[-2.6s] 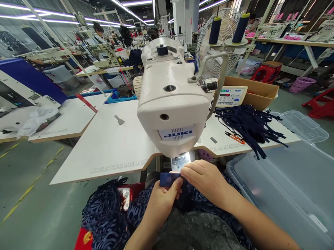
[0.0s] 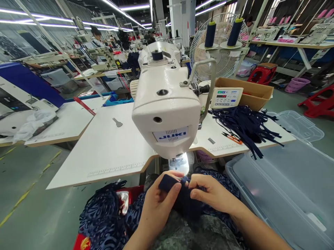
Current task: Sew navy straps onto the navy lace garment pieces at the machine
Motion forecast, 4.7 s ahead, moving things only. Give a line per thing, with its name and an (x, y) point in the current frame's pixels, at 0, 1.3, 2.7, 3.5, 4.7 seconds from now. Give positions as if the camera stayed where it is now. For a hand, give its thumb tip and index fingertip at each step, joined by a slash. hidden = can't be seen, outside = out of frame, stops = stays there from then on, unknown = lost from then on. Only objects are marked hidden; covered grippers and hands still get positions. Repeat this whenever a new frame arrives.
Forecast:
navy lace garment piece: (184, 197) (188, 184) (189, 183) stops
left hand: (178, 183)/(181, 179) (179, 180)/(185, 171) (180, 181)/(185, 171) (178, 181)/(184, 171) (180, 179)/(184, 167)
right hand: (187, 192)/(190, 196) (191, 167)/(185, 160) (190, 160)/(187, 162) (188, 166)/(181, 160) (187, 159)/(188, 160)

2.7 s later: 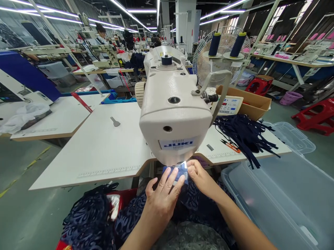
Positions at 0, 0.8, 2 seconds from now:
right hand: (189, 167)/(186, 169) (188, 174)/(180, 166) (186, 166)/(188, 168)

